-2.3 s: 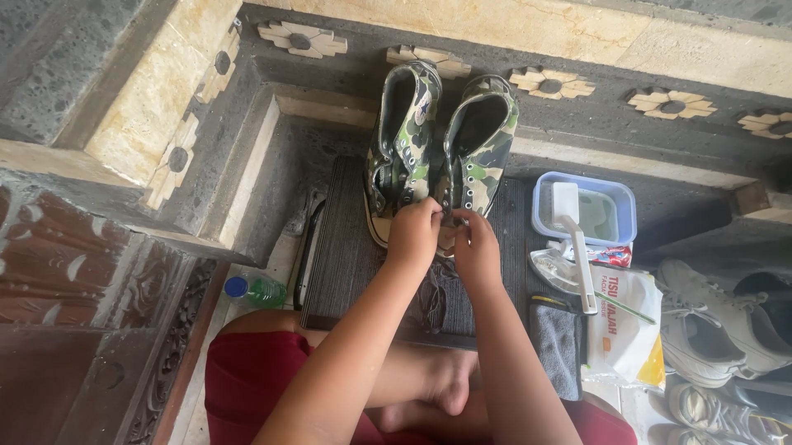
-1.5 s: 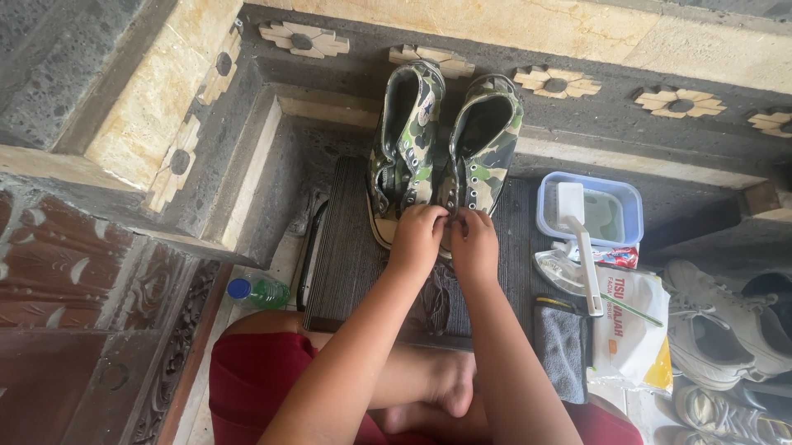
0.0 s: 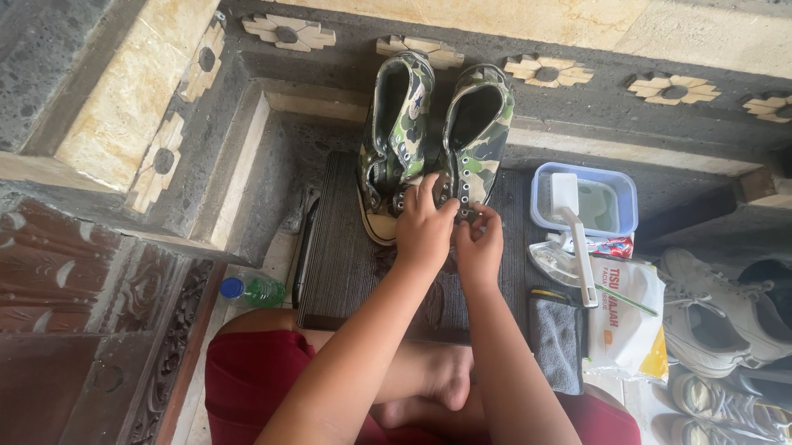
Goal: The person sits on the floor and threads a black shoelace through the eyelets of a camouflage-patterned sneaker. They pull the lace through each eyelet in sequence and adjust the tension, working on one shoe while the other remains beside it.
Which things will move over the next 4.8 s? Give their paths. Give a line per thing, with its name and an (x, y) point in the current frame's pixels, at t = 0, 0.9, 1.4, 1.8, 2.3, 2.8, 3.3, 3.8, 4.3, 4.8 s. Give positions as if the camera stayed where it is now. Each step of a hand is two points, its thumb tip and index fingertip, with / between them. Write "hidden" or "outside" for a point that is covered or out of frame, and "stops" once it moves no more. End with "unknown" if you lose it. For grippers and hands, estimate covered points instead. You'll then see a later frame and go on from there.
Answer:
black shoelace: (450, 257) (455, 249) (457, 250) (461, 251) (462, 253) (471, 224) (477, 224) (478, 230) (463, 226) (460, 257)
left hand: (450, 212)/(448, 208) (453, 215)/(452, 214) (457, 215)/(455, 216) (457, 216)/(457, 213) (467, 213)/(456, 206) (466, 217)/(455, 208) (464, 218)/(456, 209) (461, 217)/(453, 210) (456, 216)/(450, 212) (458, 210)/(448, 215)
right hand: (468, 225)/(475, 209) (483, 222)/(475, 222) (482, 222)/(474, 222) (486, 221)/(476, 215) (487, 221)/(486, 219) (487, 224)/(484, 226) (498, 229)/(499, 232) (520, 223)/(516, 221) (465, 219)/(474, 217) (460, 275)/(460, 278)

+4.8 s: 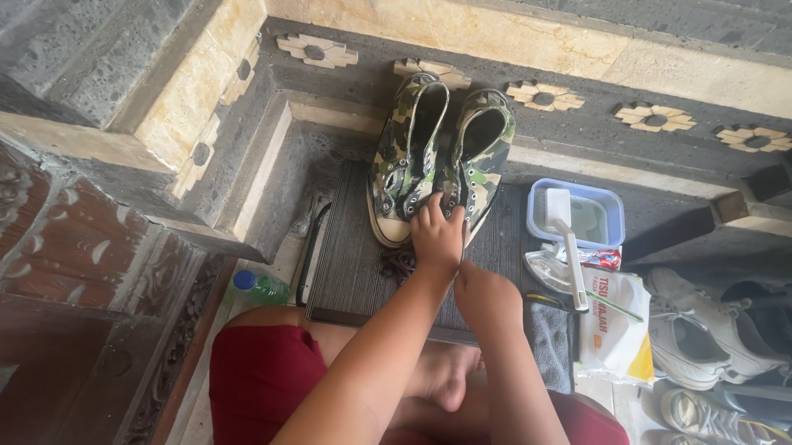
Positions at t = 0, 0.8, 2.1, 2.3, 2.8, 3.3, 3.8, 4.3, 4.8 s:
black shoelace: (464, 257) (452, 273) (451, 263) (454, 259) (471, 239) (486, 243) (458, 268) (451, 271) (443, 264)
left hand: (463, 215)/(454, 218) (443, 241)/(431, 233) (453, 236)/(443, 232) (463, 220)/(462, 214) (455, 207)/(481, 226) (495, 243)/(486, 265) (446, 223)/(437, 217) (452, 211)/(460, 186) (436, 210)/(447, 196)
right hand: (464, 273)/(464, 277) (471, 240)/(477, 238) (452, 238)/(452, 243) (460, 233)/(449, 235) (507, 202)/(495, 204) (524, 195)/(494, 209) (487, 223)/(490, 210) (479, 226)/(480, 229) (461, 255)/(469, 264)

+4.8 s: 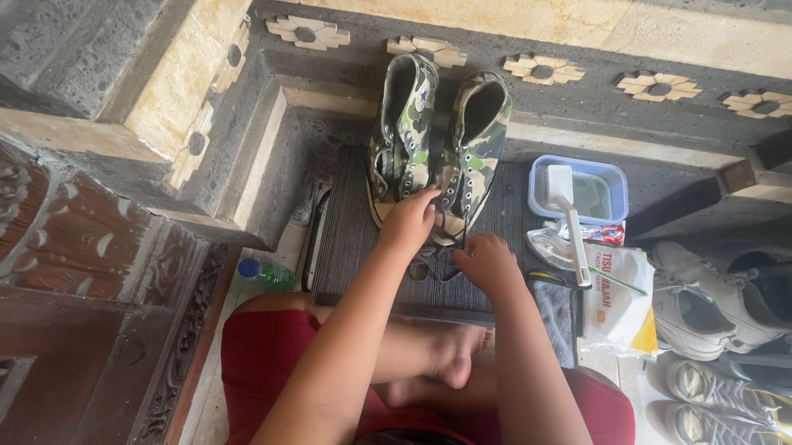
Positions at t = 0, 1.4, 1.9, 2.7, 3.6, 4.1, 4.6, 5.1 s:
camouflage high-top sneaker: (471, 153) (458, 155) (492, 141) (477, 137) stops
black shoelace: (438, 262) (446, 264) (446, 269) (439, 253) (436, 237) (438, 237) (441, 250) (470, 247)
left hand: (429, 207)/(440, 192) (432, 213)/(429, 207) (436, 196)/(435, 189) (438, 236)/(427, 229) (444, 234)/(438, 235) (434, 259)/(432, 243) (431, 245)/(436, 251) (469, 275)/(462, 276)
right hand: (456, 252)/(465, 260) (453, 223)/(484, 209) (454, 206)/(485, 192) (456, 206)/(489, 190) (450, 217)/(446, 216) (465, 194)/(456, 198) (479, 206)/(477, 216) (480, 200)/(475, 205)

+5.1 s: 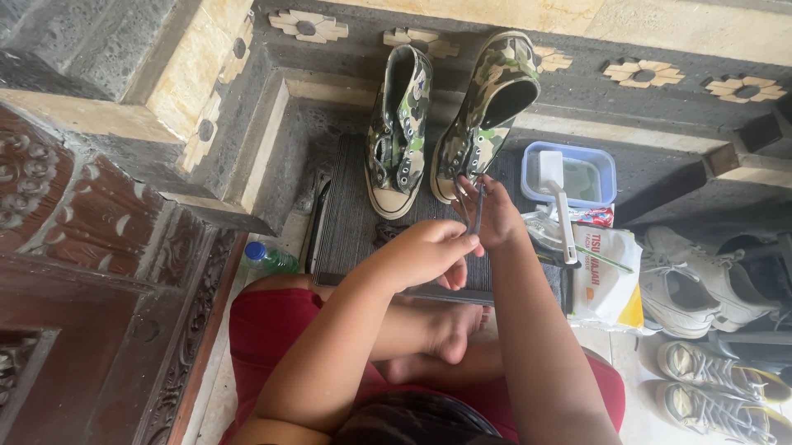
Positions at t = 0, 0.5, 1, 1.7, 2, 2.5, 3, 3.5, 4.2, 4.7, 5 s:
camouflage high-top sneaker: (483, 120) (483, 120) (483, 120) (485, 103) (482, 103) (478, 107) (477, 101) (476, 98) (470, 94) (476, 88) (476, 88)
black shoelace: (476, 220) (466, 231) (466, 249) (460, 238) (461, 228) (456, 231) (449, 229) (452, 221) (458, 223) (454, 222) (445, 222)
left hand: (477, 238)/(469, 244) (462, 248)/(459, 254) (446, 391)/(422, 392) (471, 156)/(454, 114) (455, 162)/(443, 121) (459, 188)/(442, 136) (459, 181)/(429, 142) (445, 185)/(427, 149) (439, 189)/(428, 148) (433, 220)/(425, 219) (462, 188)/(454, 193)
right hand: (485, 178)/(480, 184) (480, 171)/(465, 167) (496, 153)/(491, 146) (503, 159)/(486, 160) (513, 153)/(506, 167) (469, 166)/(480, 166) (469, 190)/(475, 188) (467, 172)/(484, 168) (465, 177)/(468, 181) (441, 233)/(456, 238) (431, 187)/(443, 197)

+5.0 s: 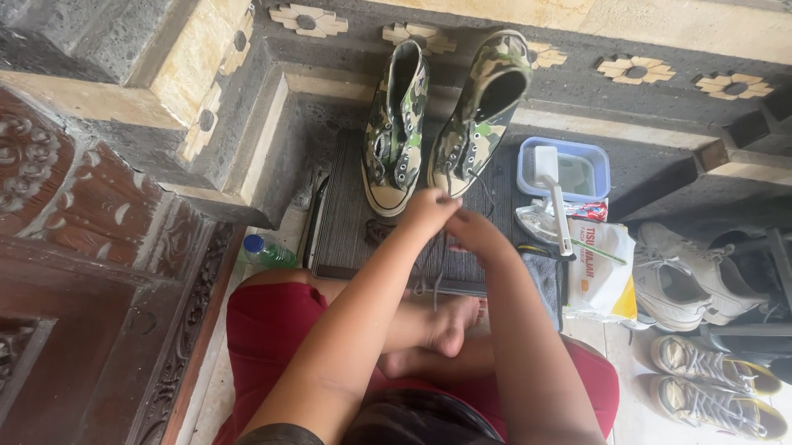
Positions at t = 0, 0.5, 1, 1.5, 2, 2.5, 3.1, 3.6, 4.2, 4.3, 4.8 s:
black shoelace: (445, 241) (479, 194) (476, 198) (458, 231) (457, 231) (468, 223) (463, 240) (442, 228) stops
left hand: (463, 207)/(455, 211) (476, 168)/(479, 203) (504, 148)/(496, 172) (458, 188)/(442, 155) (444, 195)/(443, 150) (463, 201)/(438, 152) (448, 202)/(436, 162) (436, 216)/(427, 208) (458, 187)/(454, 209) (464, 172)/(463, 198) (481, 163)/(497, 187)
right hand: (431, 207)/(443, 214) (513, 151)/(505, 150) (500, 166)/(491, 164) (477, 189)/(485, 179) (466, 190)/(477, 194) (469, 208)/(465, 215) (490, 206)/(500, 204) (444, 234)/(450, 217) (443, 234)/(435, 238) (453, 223)/(438, 229) (481, 189)/(454, 204)

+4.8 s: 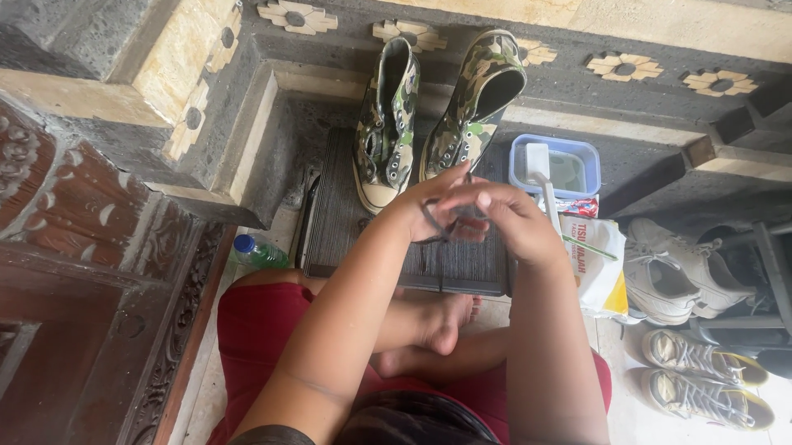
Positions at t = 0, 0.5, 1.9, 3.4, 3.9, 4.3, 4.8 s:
camouflage high-top sneaker: (471, 114) (471, 114) (477, 129) (482, 133) stops
black shoelace: (438, 227) (448, 231) (439, 250) (445, 235) (486, 208) (532, 146) (533, 172)
left hand: (474, 162)/(491, 186) (487, 160)/(492, 180) (438, 194)/(432, 201) (454, 199)/(456, 219) (490, 152)/(484, 183) (544, 78)/(556, 76) (537, 73)/(557, 76)
right hand: (474, 188)/(447, 203) (476, 183)/(466, 194) (446, 189)/(452, 185) (454, 204)/(450, 202) (505, 161)/(498, 130) (566, 61)/(544, 68) (574, 59)/(519, 56)

